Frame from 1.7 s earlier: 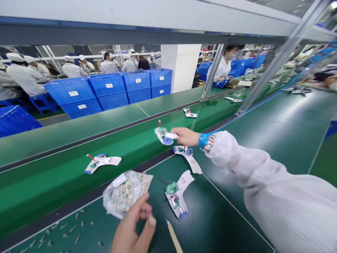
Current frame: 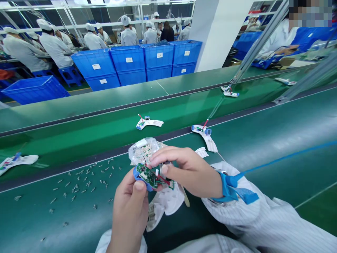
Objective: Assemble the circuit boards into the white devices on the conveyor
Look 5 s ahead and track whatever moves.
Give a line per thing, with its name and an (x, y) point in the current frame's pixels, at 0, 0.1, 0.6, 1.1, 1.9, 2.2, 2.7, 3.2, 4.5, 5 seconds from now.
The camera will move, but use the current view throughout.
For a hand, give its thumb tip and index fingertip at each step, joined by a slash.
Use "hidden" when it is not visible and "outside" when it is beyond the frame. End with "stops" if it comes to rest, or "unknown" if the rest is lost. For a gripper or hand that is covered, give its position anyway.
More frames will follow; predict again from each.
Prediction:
white device shell with circuit board: (162, 193) (162, 194) (160, 187) (161, 196) (168, 200) (165, 197) (157, 191) (157, 190) (203, 94) (230, 89)
white device shell with circuit board: (148, 123) (148, 123) (148, 123) (148, 123) (148, 123) (148, 123) (148, 123) (148, 123) (148, 123) (208, 97)
left hand: (142, 177)/(151, 168) (140, 174)/(151, 168) (140, 168)/(143, 162) (147, 184)/(144, 165) (153, 188)/(155, 167) (169, 190)/(151, 164) (167, 191)/(144, 168) (159, 188)/(144, 169) unknown
right hand: (159, 166)/(150, 167) (157, 174)/(152, 177) (161, 164)/(164, 179) (165, 173)/(176, 192) (167, 176)/(187, 190) (167, 184)/(186, 196) (168, 182)/(188, 194) (165, 177)/(176, 194) (201, 87)/(203, 86) (204, 108)/(206, 105)

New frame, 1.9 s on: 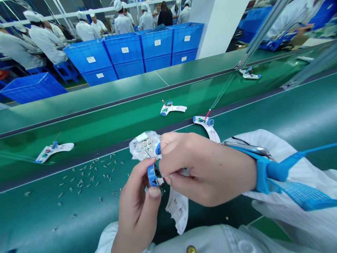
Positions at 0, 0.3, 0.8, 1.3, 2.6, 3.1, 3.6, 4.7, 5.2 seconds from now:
white device shell with circuit board: (171, 193) (168, 191) (160, 184) (159, 184) (206, 81) (237, 73) stops
white device shell with circuit board: (172, 108) (172, 108) (172, 108) (172, 108) (172, 108) (213, 82) (186, 119) (162, 173) (153, 166)
left hand: (154, 182)/(156, 161) (172, 183)/(152, 158) (170, 184)/(145, 162) (162, 181)/(145, 163) unknown
right hand: (169, 170)/(190, 184) (169, 177)/(189, 189) (170, 176)/(192, 188) (167, 170)/(179, 187) (203, 75)/(205, 73) (206, 97)/(208, 95) (189, 106)/(185, 109) (175, 149)/(163, 147) (158, 156)/(154, 162)

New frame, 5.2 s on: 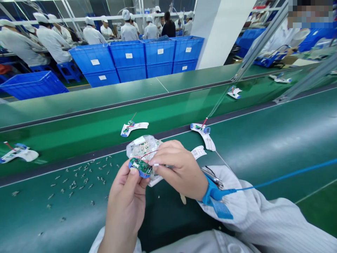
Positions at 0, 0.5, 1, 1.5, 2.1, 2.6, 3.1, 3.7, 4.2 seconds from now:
white device shell with circuit board: (148, 171) (152, 165) (161, 182) (161, 183) (155, 182) (148, 180) (155, 178) (195, 125) (222, 89)
white device shell with circuit board: (133, 127) (133, 127) (133, 127) (133, 127) (133, 127) (133, 127) (133, 127) (133, 127) (182, 103)
left hand: (139, 162)/(139, 155) (143, 164)/(139, 151) (151, 176)/(149, 156) (151, 178)/(150, 159) (157, 180)/(141, 160) (152, 178)/(140, 160) (154, 179)/(148, 161) (164, 173)/(160, 161) (161, 167)/(163, 159)
right hand: (153, 160)/(148, 166) (161, 152)/(155, 161) (164, 169)/(175, 186) (165, 169)/(181, 183) (160, 174)/(167, 191) (155, 174)/(151, 187) (158, 179)/(152, 187) unknown

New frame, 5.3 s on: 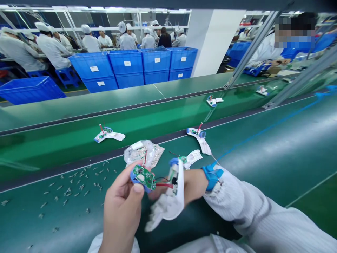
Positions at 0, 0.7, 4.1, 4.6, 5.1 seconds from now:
white device shell with circuit board: (166, 193) (158, 191) hidden (166, 210) (168, 209)
left hand: (142, 177)/(140, 162) (149, 177)/(143, 165) unknown
right hand: (165, 196)/(159, 184) (150, 163)/(151, 169) unknown

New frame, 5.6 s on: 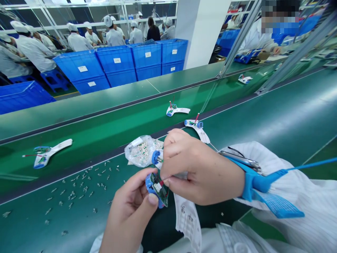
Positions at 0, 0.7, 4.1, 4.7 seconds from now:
white device shell with circuit board: (176, 197) (153, 188) (194, 92) (194, 92)
white device shell with circuit board: (177, 110) (177, 110) (207, 122) (149, 174)
left hand: (158, 185)/(158, 170) (149, 183)/(142, 165) unknown
right hand: (166, 172)/(171, 185) (157, 169)/(159, 184) (194, 143)/(187, 153) (162, 162)/(155, 174)

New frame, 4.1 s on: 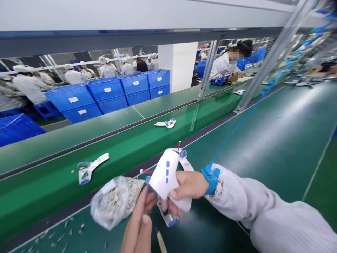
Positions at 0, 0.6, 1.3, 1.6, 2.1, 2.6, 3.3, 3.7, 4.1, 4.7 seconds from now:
white device shell with circuit board: (167, 179) outside outside outside outside outside outside outside outside outside
right hand: (163, 200)/(162, 206) (116, 241)/(116, 251) outside (98, 226)/(90, 221) outside (97, 230)/(95, 249) outside outside outside outside

